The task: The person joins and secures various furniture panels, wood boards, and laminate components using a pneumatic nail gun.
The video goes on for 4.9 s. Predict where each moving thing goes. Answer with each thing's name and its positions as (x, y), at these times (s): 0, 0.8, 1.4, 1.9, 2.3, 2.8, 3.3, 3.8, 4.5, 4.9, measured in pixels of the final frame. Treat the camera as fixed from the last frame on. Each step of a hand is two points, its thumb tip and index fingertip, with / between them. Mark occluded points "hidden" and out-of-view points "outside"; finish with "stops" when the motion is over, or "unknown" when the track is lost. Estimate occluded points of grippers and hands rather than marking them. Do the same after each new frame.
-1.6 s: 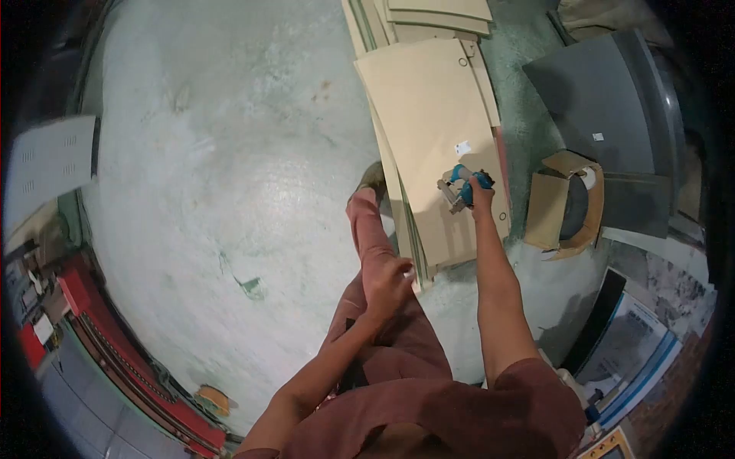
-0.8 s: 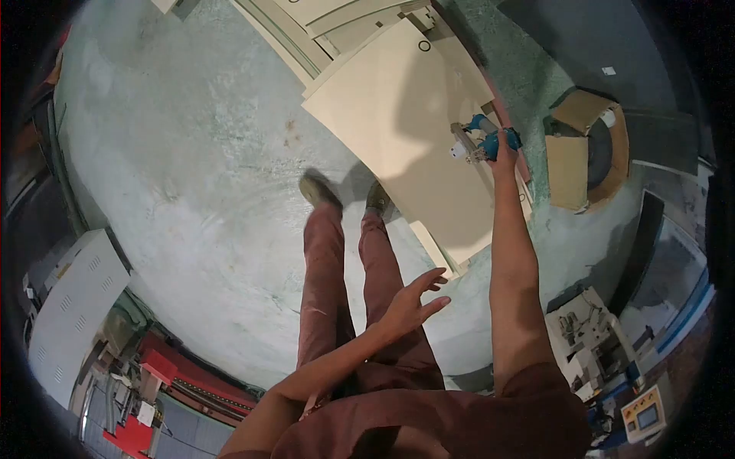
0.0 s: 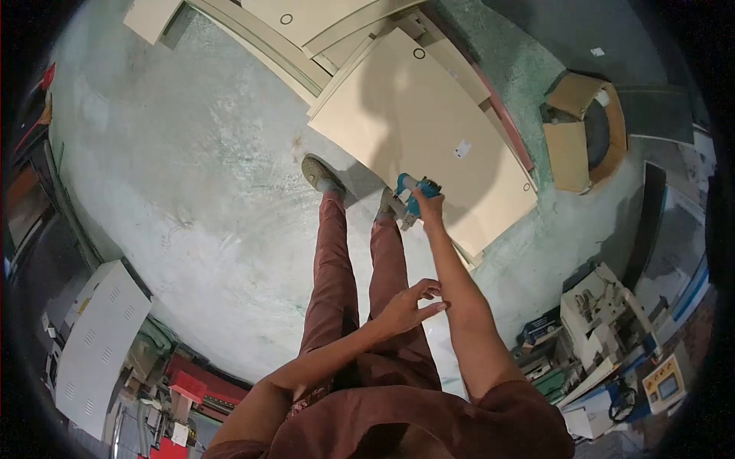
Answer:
blue pneumatic nail gun: (411, 196) (414, 73) (347, 141) (333, 124) (352, 54) outside outside (261, 11) outside outside
left hand: (443, 306)/(439, 285) (417, 237)/(412, 188) (364, 250)/(368, 227) (178, 316)/(207, 261) (73, 148)/(115, 102) outside outside (247, 11)/(251, 25) outside outside
right hand: (415, 190)/(431, 192) (435, 59)/(435, 66) (356, 127)/(360, 129) (343, 107)/(358, 110) (364, 34)/(369, 44) outside outside (278, 5)/(274, 15) outside outside

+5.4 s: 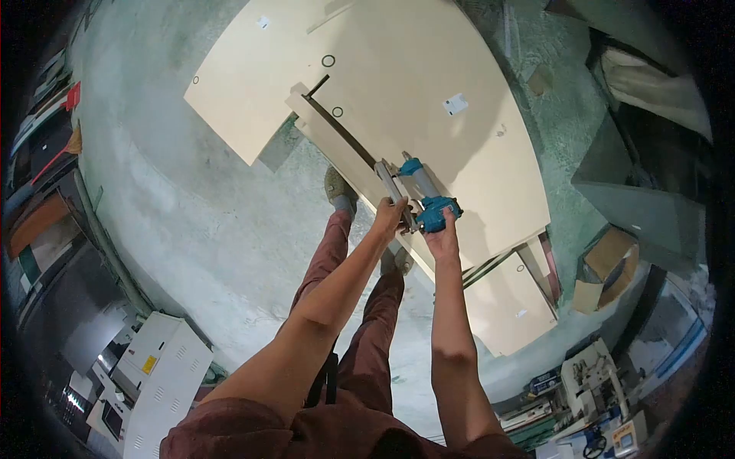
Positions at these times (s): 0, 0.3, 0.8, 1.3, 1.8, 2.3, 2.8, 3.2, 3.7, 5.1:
blue pneumatic nail gun: (420, 197) (412, 185) (335, 56) (389, 25) (417, 34) (245, 269) (123, 379) (54, 283) (25, 229) hidden
left hand: (406, 196)/(403, 201) (396, 187)/(394, 192) (316, 59)/(325, 68) (376, 23)/(373, 29) (407, 33)/(400, 39) (212, 241)/(231, 251) (94, 346)/(113, 348) (59, 289)/(68, 285) (27, 245)/(34, 244) unknown
right hand: (448, 208)/(439, 201) (440, 193)/(432, 189) (361, 49)/(359, 54) (419, 31)/(410, 30) (443, 47)/(435, 45) (263, 291)/(273, 266) (124, 407)/(132, 375) (36, 280)/(48, 269) unknown

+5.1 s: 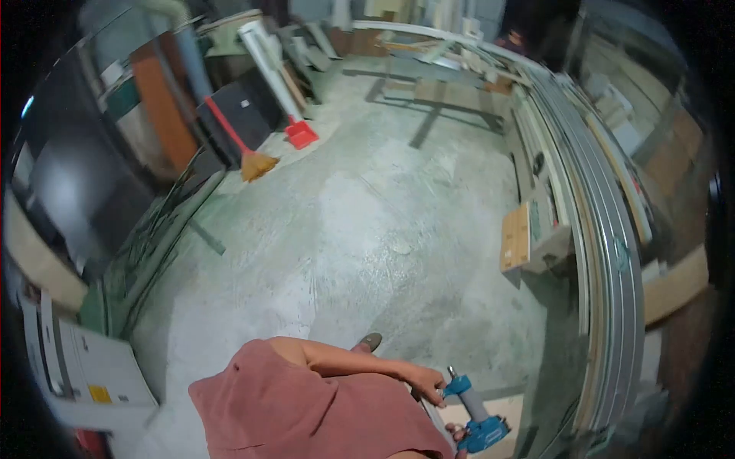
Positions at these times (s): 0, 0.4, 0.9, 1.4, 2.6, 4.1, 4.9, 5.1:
blue pneumatic nail gun: (466, 413) (470, 394) (447, 402) outside outside outside (414, 451) outside
left hand: (441, 406)/(433, 401) (462, 371)/(454, 370) (447, 376)/(442, 375) outside outside (417, 450)/(413, 447) (415, 440)/(408, 439) (421, 453)/(410, 453)
right hand: (447, 399)/(442, 390) (468, 398)/(466, 390) (438, 414)/(434, 399) outside outside outside (407, 458)/(405, 457) outside

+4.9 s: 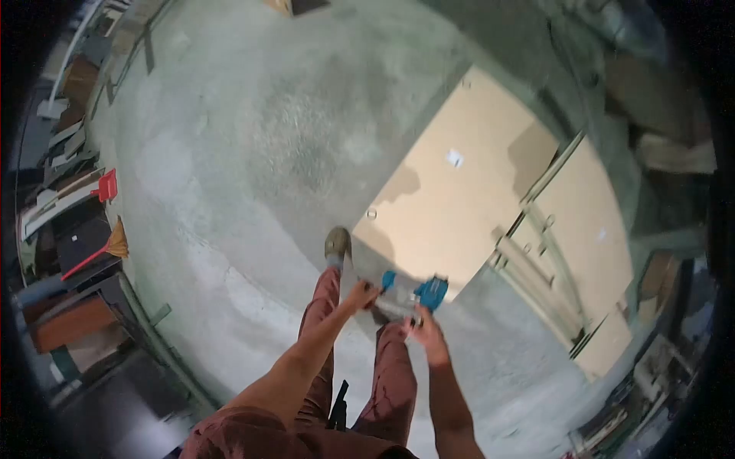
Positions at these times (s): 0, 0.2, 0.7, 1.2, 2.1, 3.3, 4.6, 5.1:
blue pneumatic nail gun: (408, 297) (400, 342) (301, 432) outside outside outside (621, 448) (637, 431)
left hand: (383, 289)/(374, 294) (361, 338)/(355, 345) (241, 402)/(258, 387) outside outside outside (621, 449)/(620, 445) (634, 429)/(632, 427)
right hand: (413, 312)/(413, 309) (415, 354)/(407, 350) outside outside outside outside (617, 457)/(615, 451) (636, 440)/(637, 433)

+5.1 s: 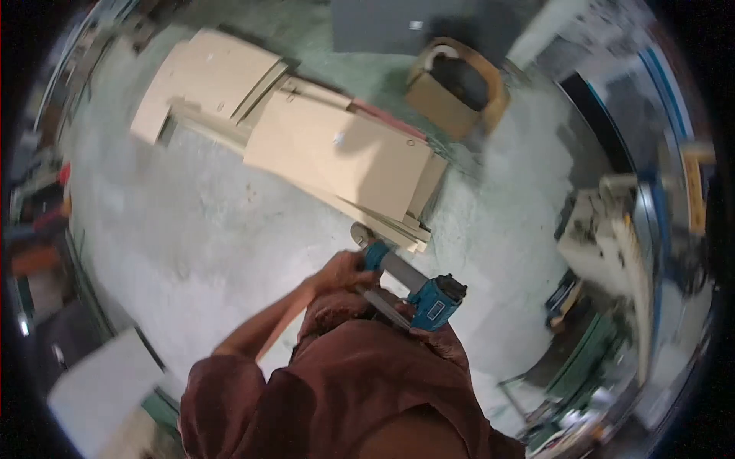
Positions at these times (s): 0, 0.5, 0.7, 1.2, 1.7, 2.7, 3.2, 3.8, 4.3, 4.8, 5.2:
blue pneumatic nail gun: (410, 288) (447, 204) (454, 171) (431, 146) (429, 151) (389, 153) (362, 127) (344, 164) (345, 184) (303, 204) (260, 169)
left hand: (375, 272)/(372, 267) (427, 207)/(411, 193) (451, 181)/(440, 176) (444, 146)/(429, 153) (443, 151)/(425, 157) (403, 151)/(385, 157) (380, 127)/(361, 126) (365, 160)/(346, 164) (365, 179)/(346, 184) (315, 203)/(294, 206) (272, 178)/(262, 177)
right hand: (412, 328)/(411, 297) (453, 236)/(450, 226) (459, 192)/(457, 185) (441, 149)/(437, 153) (441, 155)/(437, 159) (403, 165)/(400, 167) unknown

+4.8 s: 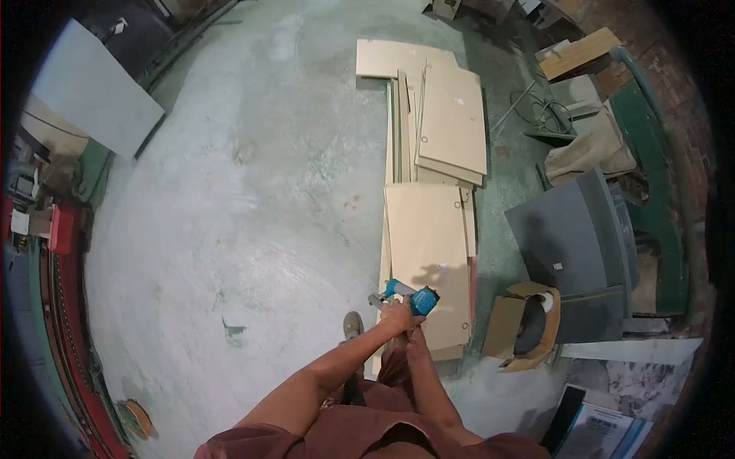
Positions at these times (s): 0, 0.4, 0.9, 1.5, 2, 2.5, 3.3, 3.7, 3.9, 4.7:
blue pneumatic nail gun: (405, 298) (433, 257) (451, 195) (456, 182) (439, 179) (408, 180) (358, 59) (332, 29) (340, 14) outside
left hand: (424, 320)/(405, 298) (434, 278)/(423, 259) (448, 196)/(447, 186) (452, 196)/(453, 187) (435, 197)/(437, 189) (404, 199)/(406, 191) (352, 53)/(356, 69) (322, 21)/(331, 35) (335, 10)/(339, 20) outside
right hand: (411, 320)/(404, 313) (429, 269)/(424, 266) (435, 213)/(433, 214) (452, 194)/(451, 194) (443, 182)/(438, 180) (410, 183)/(404, 183) (357, 60)/(358, 64) (348, 37)/(343, 32) (353, 18)/(350, 14) outside

